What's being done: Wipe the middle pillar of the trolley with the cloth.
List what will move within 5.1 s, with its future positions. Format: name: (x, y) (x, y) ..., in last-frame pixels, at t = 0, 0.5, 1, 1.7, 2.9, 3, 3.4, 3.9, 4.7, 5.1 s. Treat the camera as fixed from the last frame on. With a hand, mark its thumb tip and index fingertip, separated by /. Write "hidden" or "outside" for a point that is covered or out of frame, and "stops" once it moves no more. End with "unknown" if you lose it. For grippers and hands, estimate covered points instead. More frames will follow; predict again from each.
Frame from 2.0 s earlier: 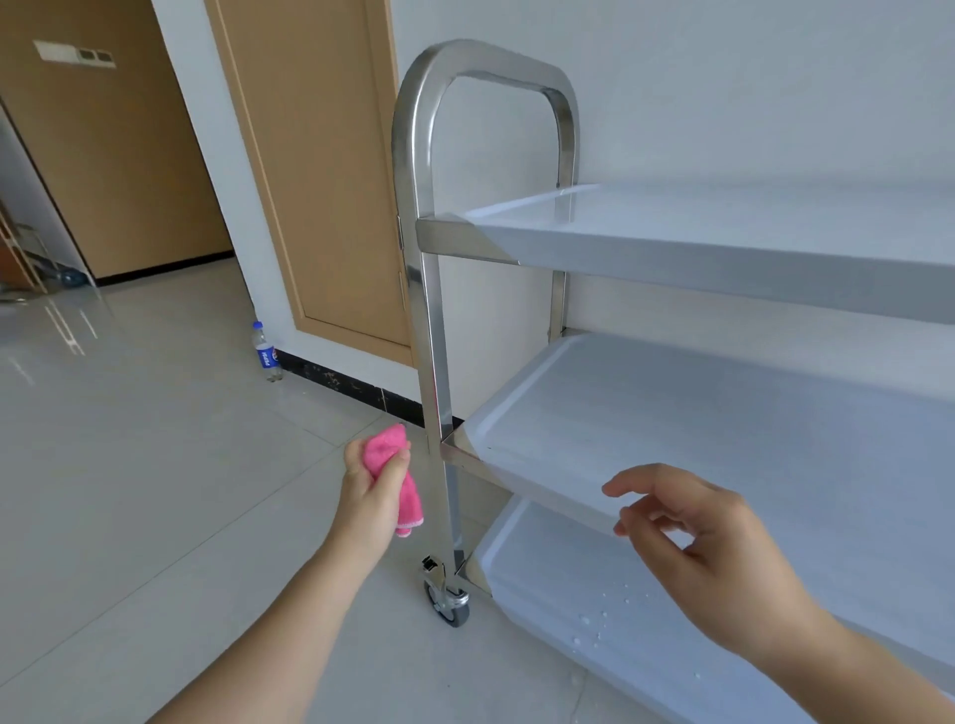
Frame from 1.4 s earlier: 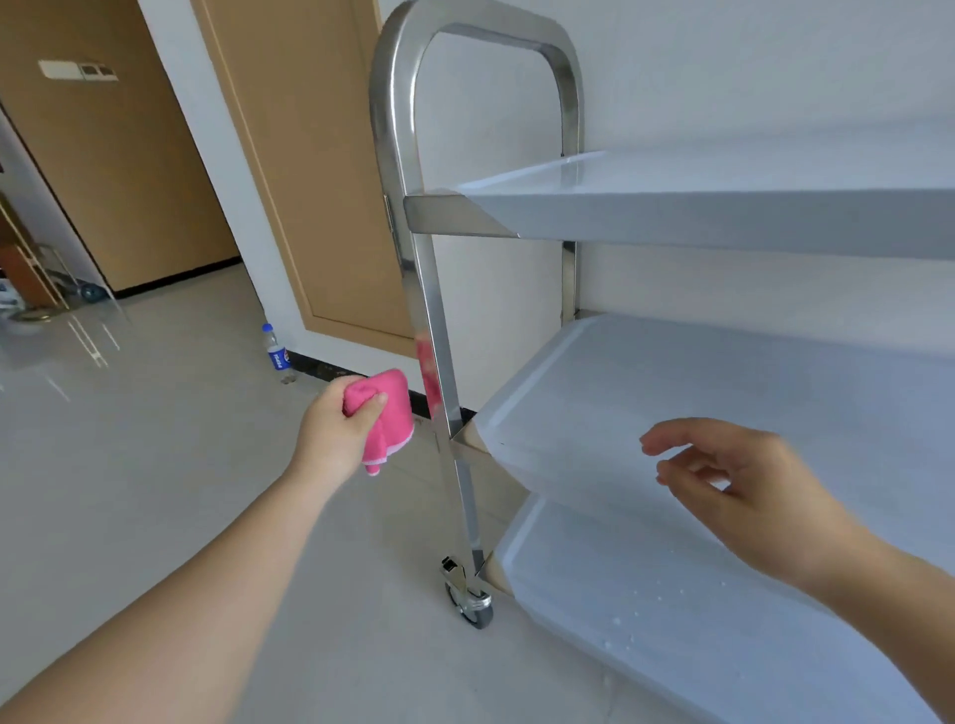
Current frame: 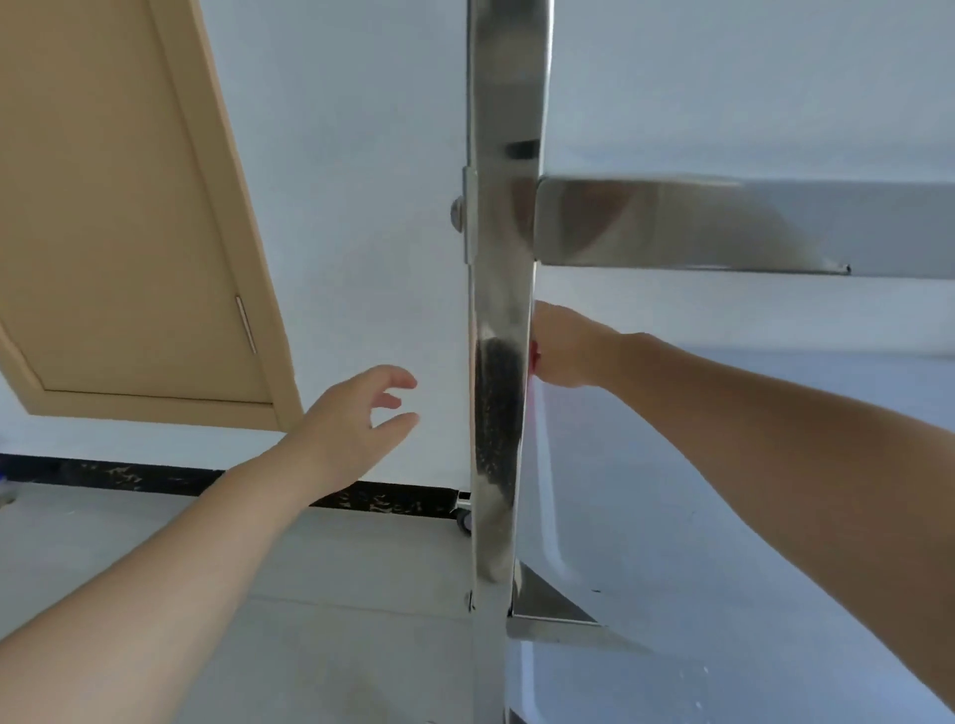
pink cloth: (534, 357) (514, 405) (512, 497) (576, 442) (542, 641) (577, 646) (837, 667) outside outside outside
left hand: (420, 412)/(423, 377) (352, 502)/(370, 451) (348, 613)/(375, 544) (427, 632)/(455, 595) (511, 718)/outside (526, 718)/outside (740, 721)/outside outside outside outside
right hand: (529, 357)/(526, 368) (524, 398)/(517, 419) (544, 462)/(529, 499) (607, 406)/(575, 429) (615, 659)/(542, 614) (655, 659)/(572, 609) (922, 675)/(825, 628) outside outside outside

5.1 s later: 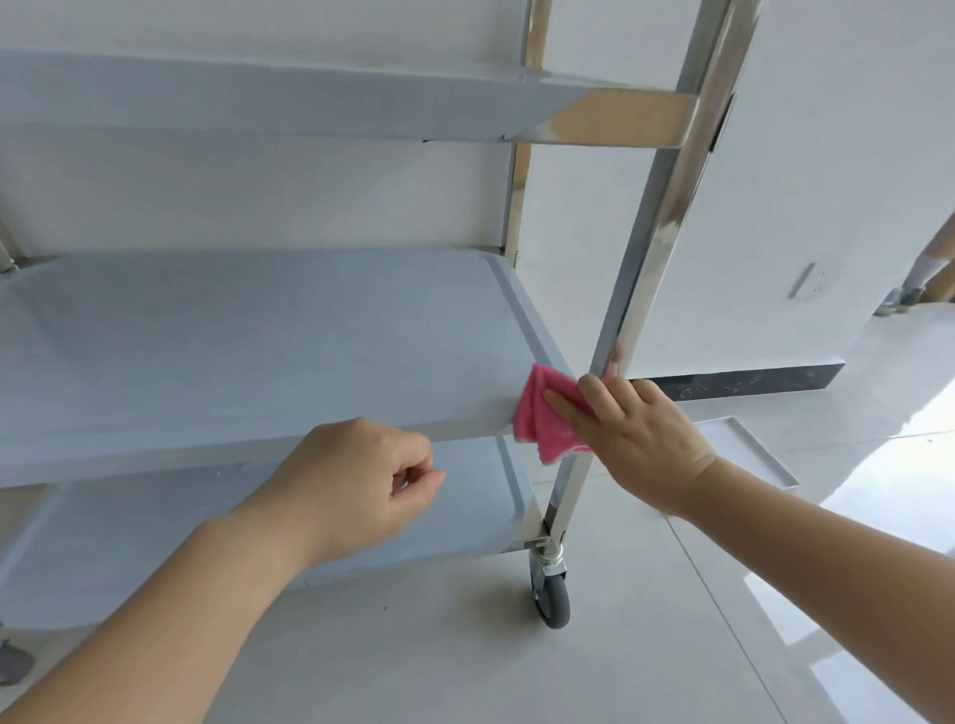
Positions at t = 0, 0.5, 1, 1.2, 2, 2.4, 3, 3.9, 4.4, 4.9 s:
pink cloth: (551, 412) (635, 280) (634, 243) (641, 239) (600, 378) (650, 402) (675, 354) (524, 249) (581, 336) (581, 369)
left hand: (435, 474)/(402, 486) (472, 447)/(439, 461) (488, 424)/(454, 439) (486, 425)/(452, 440) (474, 408)/(442, 431) (420, 371)/(391, 391) (587, 407)/(557, 419) (596, 450)/(586, 460) (602, 463)/(574, 481) (577, 462)/(552, 477)
right hand: (603, 419)/(557, 379) (709, 280)/(647, 239) (671, 247)/(623, 210) (651, 229)/(639, 216) (630, 386)/(586, 364) (698, 391)/(657, 379) (686, 348)/(667, 344) (523, 259)/(513, 263) (583, 339)/(565, 310) (582, 374)/(567, 335)

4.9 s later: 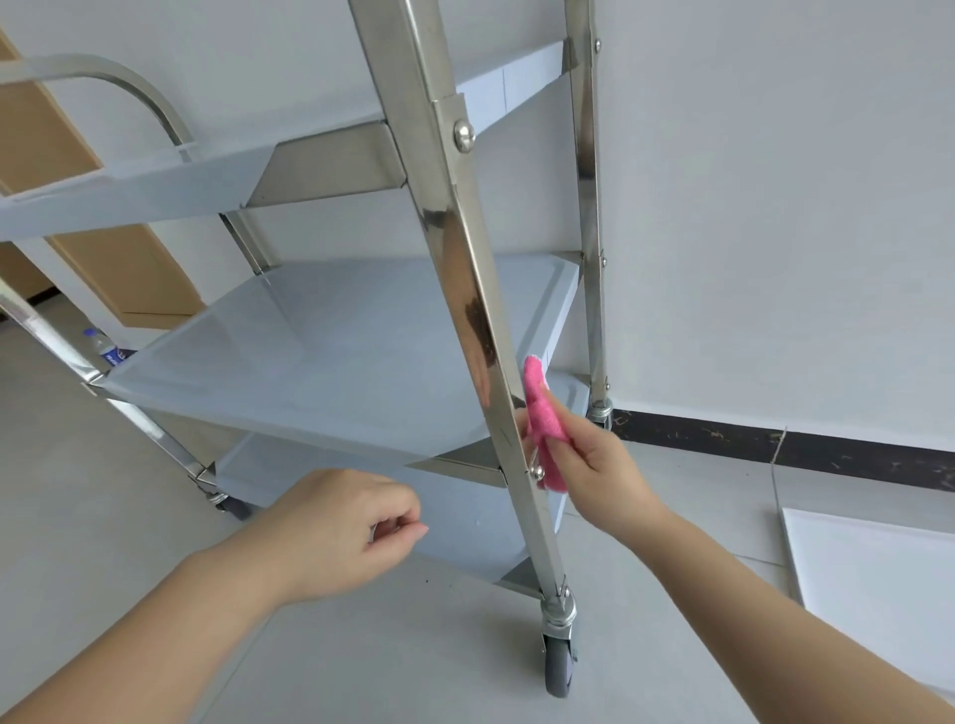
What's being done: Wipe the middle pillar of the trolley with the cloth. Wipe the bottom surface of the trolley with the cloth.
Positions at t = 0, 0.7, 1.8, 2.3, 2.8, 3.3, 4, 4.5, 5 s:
pink cloth: (543, 421) (598, 391) (245, 567) (316, 576) (400, 526) (424, 532) (519, 461) (554, 403) (497, 456)
left hand: (415, 528)/(393, 533) (356, 477)/(333, 486) (234, 520)/(227, 525) (322, 549)/(314, 548) (372, 486)/(385, 473) (345, 510)/(356, 505) (344, 509)/(357, 512) (330, 513)/(343, 506) (330, 515)/(346, 509)
right hand: (548, 426)/(530, 377) (609, 369)/(574, 367) (304, 552)/(296, 559) (358, 560)/(357, 566) (448, 515)/(437, 519) (421, 552)/(416, 527) (508, 465)/(517, 437) (528, 393)/(538, 374) (483, 457)/(486, 430)

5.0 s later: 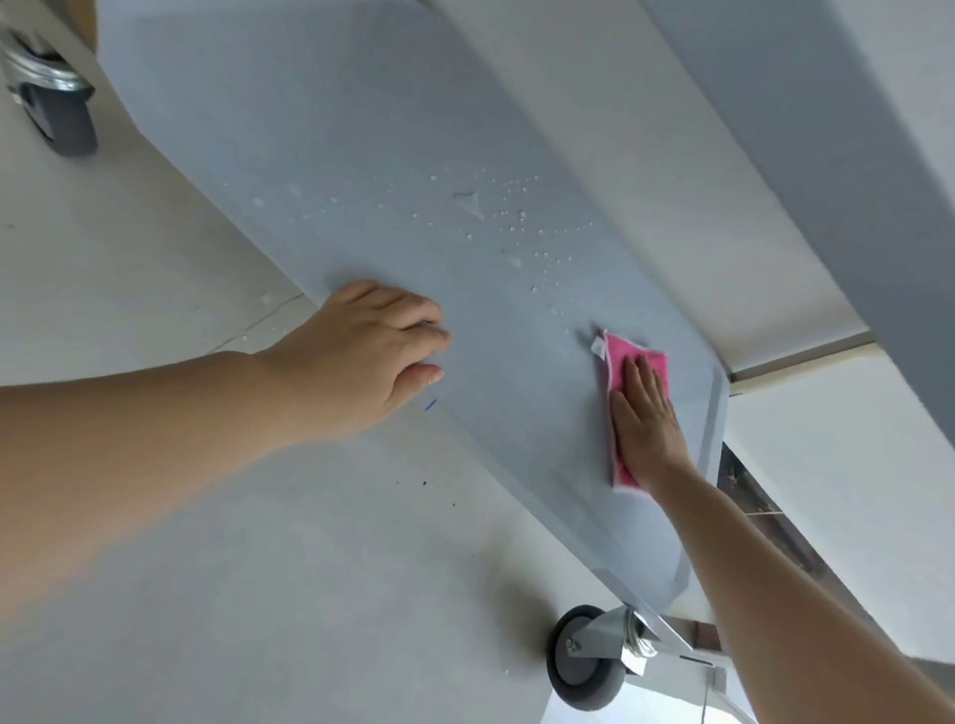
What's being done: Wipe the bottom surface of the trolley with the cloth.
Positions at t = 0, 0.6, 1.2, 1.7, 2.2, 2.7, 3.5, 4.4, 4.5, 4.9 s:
pink cloth: (636, 406) (554, 461) (623, 364) (646, 318) (547, 339) (474, 375) (558, 258) (462, 219) (410, 229) (365, 236)
left hand: (434, 366)/(426, 350) (410, 329)/(414, 315) (385, 278)/(391, 283) (382, 277)/(394, 284) (384, 271)/(396, 283) (368, 256)/(365, 243) (295, 148)/(308, 137) (308, 143)/(305, 119) (308, 141)/(302, 118) (205, 107)/(226, 86)
right hand: (619, 395)/(632, 359) (535, 455)/(546, 395) (605, 342)/(619, 309) (629, 283)/(636, 285) (527, 318)/(543, 275) (463, 365)/(479, 309) (536, 274)/(551, 264) (437, 212)/(451, 171) (369, 217)/(396, 174) (339, 230)/(366, 179)

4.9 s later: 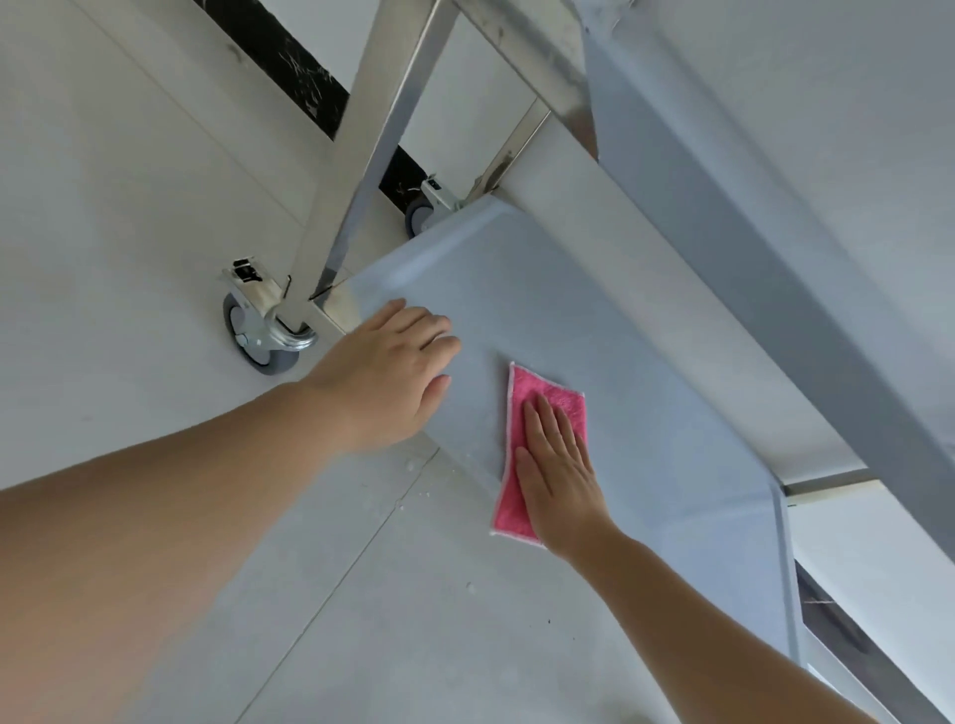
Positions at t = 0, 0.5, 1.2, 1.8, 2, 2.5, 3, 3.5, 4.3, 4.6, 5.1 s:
pink cloth: (540, 451) (575, 399) (599, 327) (486, 411) (487, 412) (538, 327) (552, 273) (454, 314) (527, 283) (513, 244) (499, 231)
left hand: (435, 376)/(437, 349) (417, 358)/(412, 348) (413, 357)/(409, 351) (414, 361)/(410, 347) (399, 361)/(395, 344) (384, 370)/(390, 345) (381, 375)/(391, 345) (378, 380)/(392, 343) (351, 360)/(364, 337) (354, 359)/(367, 342) (350, 357)/(364, 345)
right hand: (523, 450)/(531, 399) (558, 397)/(567, 361) (578, 324)/(584, 307) (464, 406)/(477, 356) (465, 404)/(478, 354) (516, 325)/(525, 303) (531, 268)/(537, 254) (428, 309)/(438, 265) (506, 279)/(516, 257) (497, 238)/(502, 226) (472, 242)/(478, 211)

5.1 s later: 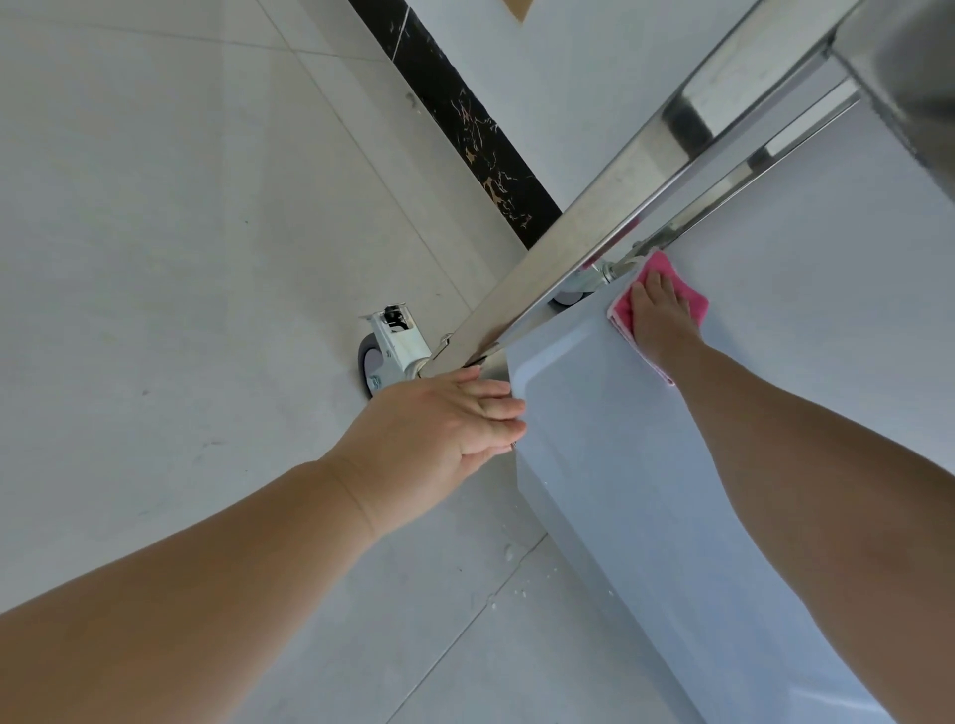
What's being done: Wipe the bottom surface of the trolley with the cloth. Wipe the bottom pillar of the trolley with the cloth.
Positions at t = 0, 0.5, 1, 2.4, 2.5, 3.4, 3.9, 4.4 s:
pink cloth: (658, 307) (597, 363) (549, 428) (600, 506) (712, 556) (550, 201) (642, 259) (588, 282)
left hand: (496, 444)/(515, 433) (405, 439)/(451, 437) (344, 383)/(403, 393) (593, 378)/(508, 332) (735, 492)/(698, 397) (532, 172)/(538, 181) (646, 277)/(630, 276) (572, 300)/(615, 281)
right hand: (624, 314)/(635, 281) (555, 397)/(561, 329) (495, 435)/(520, 356) (632, 532)/(615, 468) (733, 563)/(751, 562) (548, 449)/(526, 453) unknown

